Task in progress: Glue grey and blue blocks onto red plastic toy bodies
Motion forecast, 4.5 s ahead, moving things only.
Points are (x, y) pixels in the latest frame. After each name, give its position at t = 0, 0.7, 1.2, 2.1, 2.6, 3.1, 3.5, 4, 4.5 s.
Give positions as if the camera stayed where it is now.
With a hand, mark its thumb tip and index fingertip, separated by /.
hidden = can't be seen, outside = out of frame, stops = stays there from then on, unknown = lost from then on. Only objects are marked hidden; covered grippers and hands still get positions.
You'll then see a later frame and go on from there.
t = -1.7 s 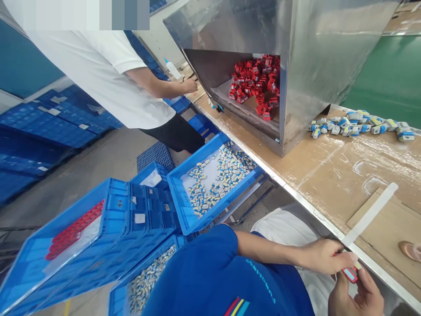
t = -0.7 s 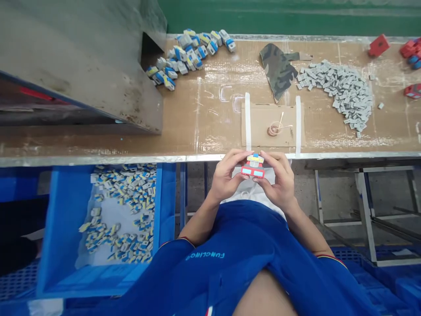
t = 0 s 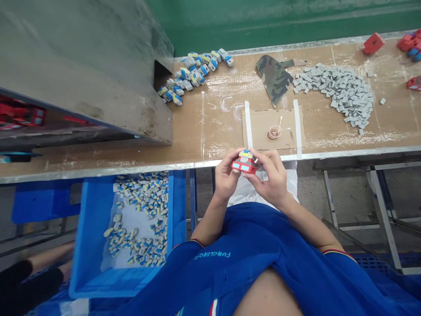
red toy body with blue and yellow block: (245, 163) (247, 163) (247, 163) (243, 175) (247, 173) (254, 169) (243, 169) stops
left hand: (238, 169)/(243, 152) (252, 165)/(267, 165) (250, 170)/(266, 165) (244, 177)/(261, 165) (249, 175)/(262, 166) (258, 170)/(264, 165) (246, 169)/(253, 170) (243, 172)/(249, 164) (225, 168)/(251, 162)
right hand: (245, 172)/(248, 149) (237, 172)/(248, 148) (242, 170)/(248, 153) (235, 196)/(242, 157) (241, 189)/(244, 159) (248, 185)/(254, 159) (236, 185)/(240, 164) (234, 183)/(235, 156) (235, 185)/(232, 150)

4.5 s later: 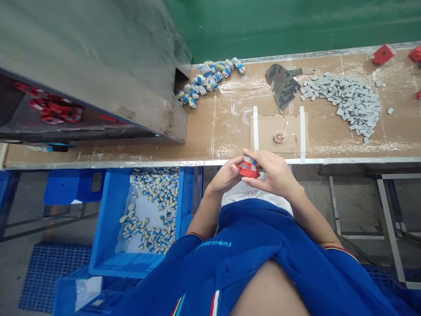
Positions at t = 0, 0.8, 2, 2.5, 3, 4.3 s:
red toy body with blue and yellow block: (248, 168) (250, 87) (285, 24) stops
left hand: (233, 167)/(256, 163) (257, 83)/(252, 65) unknown
right hand: (240, 183)/(239, 152) (321, 140)/(317, 140) unknown

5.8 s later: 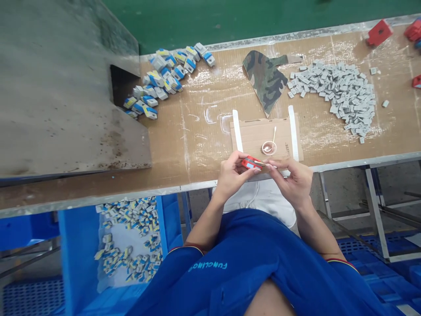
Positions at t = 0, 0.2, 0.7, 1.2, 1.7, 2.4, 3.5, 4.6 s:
glue applicator swab: (264, 163) (264, 164) (286, 148) (273, 150) stops
small grey block: hidden hidden hidden hidden hidden hidden (267, 178) (252, 168)
left hand: (261, 171)/(251, 161) (261, 172)/(250, 162) (260, 170)/(249, 161) (257, 170)/(246, 161) (254, 171)/(247, 160) (255, 175)/(251, 162) (255, 183)/(256, 161) (253, 177)/(254, 162)
right hand: (266, 166)/(266, 167) (264, 167)/(265, 170) (286, 152)/(287, 151) (270, 154)/(270, 145) (287, 98)/(285, 95) (309, 102)/(301, 101) (270, 181)/(269, 173) (255, 170)/(254, 177)

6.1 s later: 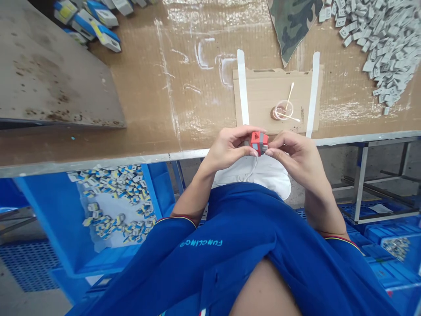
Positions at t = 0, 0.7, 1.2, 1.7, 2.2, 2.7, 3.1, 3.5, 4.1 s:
left hand: (263, 158)/(267, 135) (264, 157)/(272, 146) (266, 157)/(274, 143) (263, 157)/(271, 142) (264, 159)/(270, 141) (262, 157)/(266, 143) (262, 157)/(269, 135) (262, 157)/(267, 140) (263, 156)/(270, 140)
right hand: (262, 150)/(269, 155) (263, 157)/(272, 165) (268, 156)/(270, 163) (265, 156)/(270, 165) (265, 156)/(264, 161) (263, 155)/(269, 164) (265, 156)/(267, 161) (264, 158)/(270, 163) (267, 155)/(269, 165)

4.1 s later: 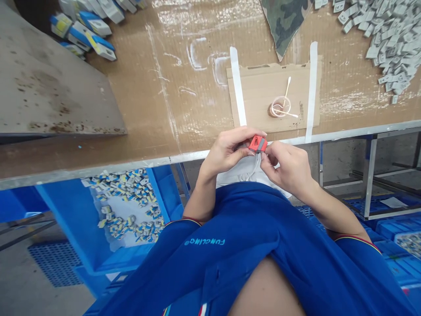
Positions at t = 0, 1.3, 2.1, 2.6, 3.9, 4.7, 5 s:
red toy body with grey stripe: (258, 144) (257, 144) (254, 153) (261, 144) (258, 133) stops
glue applicator swab: (287, 113) (287, 113) (287, 113) (287, 113) (301, 106) (277, 128) (276, 130)
small grey block: hidden hidden (259, 144) (263, 137) (260, 127) stops
left hand: (260, 155)/(268, 138) (260, 158)/(264, 139) (255, 168)/(252, 139) (264, 162)/(266, 136) (262, 148)/(262, 126) stops
right hand: (265, 154)/(268, 164) (263, 155)/(269, 162) (258, 161)/(264, 150) (292, 140)/(302, 122) (320, 98)/(320, 102) (283, 131)/(286, 127) (282, 137)/(283, 137)

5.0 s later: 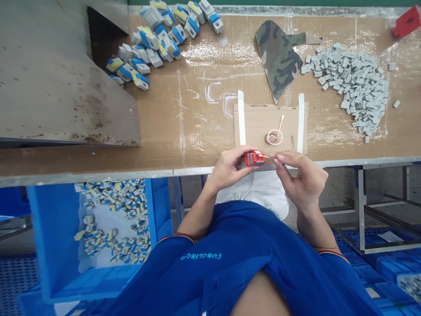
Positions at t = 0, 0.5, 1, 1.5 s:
glue applicator swab: (269, 157) (270, 161) (290, 148) (281, 141)
right hand: (274, 162)/(274, 163) (276, 165)/(275, 166) (300, 151)/(302, 149) (289, 139)/(296, 120)

